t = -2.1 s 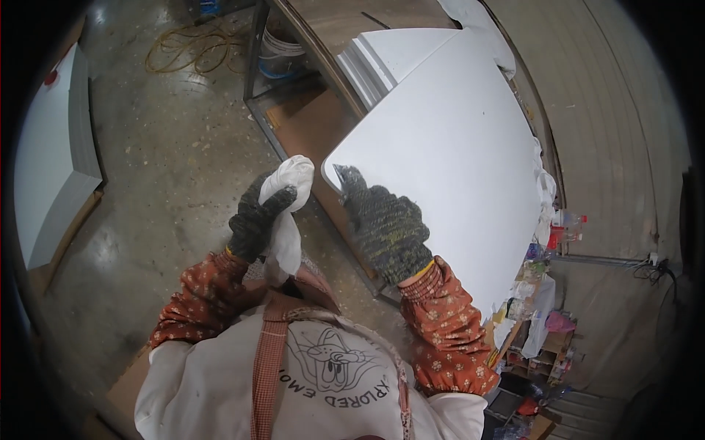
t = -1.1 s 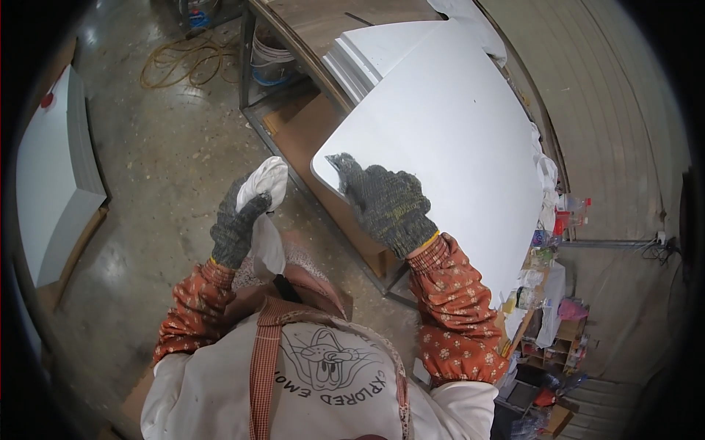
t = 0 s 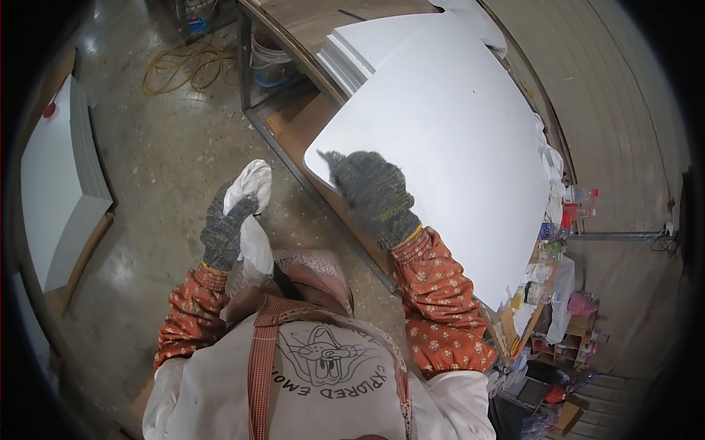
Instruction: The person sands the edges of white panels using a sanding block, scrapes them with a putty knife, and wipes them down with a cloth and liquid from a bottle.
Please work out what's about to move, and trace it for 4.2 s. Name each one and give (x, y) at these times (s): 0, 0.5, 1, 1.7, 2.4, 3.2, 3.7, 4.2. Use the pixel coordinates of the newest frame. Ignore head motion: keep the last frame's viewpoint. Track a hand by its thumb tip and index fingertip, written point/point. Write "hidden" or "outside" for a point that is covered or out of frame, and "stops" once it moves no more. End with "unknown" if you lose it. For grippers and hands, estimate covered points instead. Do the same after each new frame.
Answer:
white cloth rag: (251, 206) (245, 205) (243, 205) (243, 204) (243, 206) (247, 203) (232, 166) (317, 97)
narrow metal scraper blade: (326, 157) (332, 158) (339, 152) (339, 143) (334, 183) (321, 153) (307, 176) (361, 184)
left hand: (252, 200)/(249, 174) (244, 202)/(241, 175) (241, 202)/(236, 177) (241, 201)/(236, 176) (243, 203)/(238, 177) (246, 199)/(242, 175) (230, 159)/(221, 134) (327, 111)/(339, 82)
right hand: (347, 175)/(336, 152) (351, 178)/(338, 151) (357, 185)/(340, 154) (353, 171)/(336, 146) (357, 187)/(337, 172) (346, 157)/(341, 143) (336, 168)/(335, 159) (369, 208)/(360, 194)

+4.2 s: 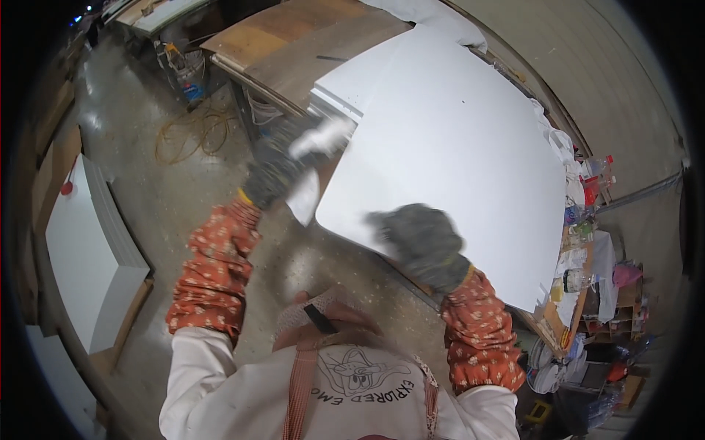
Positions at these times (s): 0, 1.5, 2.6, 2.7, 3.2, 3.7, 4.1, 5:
white cloth rag: (316, 148) (302, 223) (374, 182) (334, 219) (351, 139) (417, 41) (437, 87) (461, 113)
narrow metal scraper blade: (372, 219) (385, 183) (420, 258) (420, 238) (431, 288) (381, 310) (387, 283) (381, 410)
left hand: (328, 159)/(332, 130) (293, 248)/(303, 216) (359, 173)/(387, 163) (334, 201)/(359, 198) (367, 140)/(384, 145) (426, 24)/(428, 16) (458, 83)/(465, 77) (483, 108)/(484, 98)
right hand: (384, 239)/(374, 228) (386, 225)/(379, 206) (399, 275)/(412, 266) (402, 258)/(416, 247) (400, 292)/(425, 297) (359, 297)/(375, 311) (365, 279)/(374, 282) (370, 409)/(375, 408)

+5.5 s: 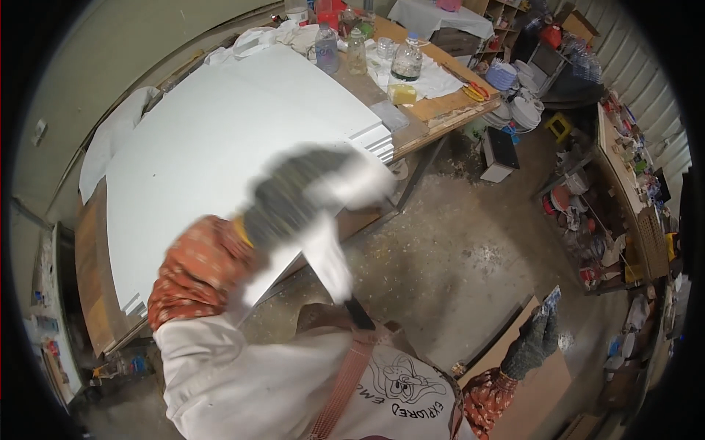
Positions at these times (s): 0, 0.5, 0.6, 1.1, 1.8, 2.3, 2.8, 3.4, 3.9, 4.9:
white cloth rag: (336, 209) (266, 171) (328, 175) (406, 209) (379, 273) (367, 272) (352, 283) (365, 278) (359, 281) (410, 187)
narrow metal scraper blade: (552, 299) (496, 160) (478, 142) (445, 103) (438, 96) (433, 90) stops
yellow sanding block: (403, 95) (403, 95) (403, 95) (403, 95) (415, 90) (415, 151) (425, 153) (415, 160) (401, 170) (450, 154)
left hand: (312, 228)/(338, 187) (258, 149)/(242, 136) (320, 153)/(311, 128) (407, 214)/(391, 196) (371, 267)/(351, 267) (364, 270)/(347, 261) (349, 278)/(335, 271) (364, 275)/(349, 267) (357, 280)/(343, 274) (416, 192)/(417, 173)
right hand: (541, 316)/(544, 303) (497, 183)/(499, 169) (484, 160)/(484, 151) (451, 110)/(448, 108) (420, 101)/(411, 82) (427, 155)/(413, 126) (436, 148)/(430, 125) (418, 173)/(412, 142) (405, 181)/(406, 155) (449, 163)/(451, 148)

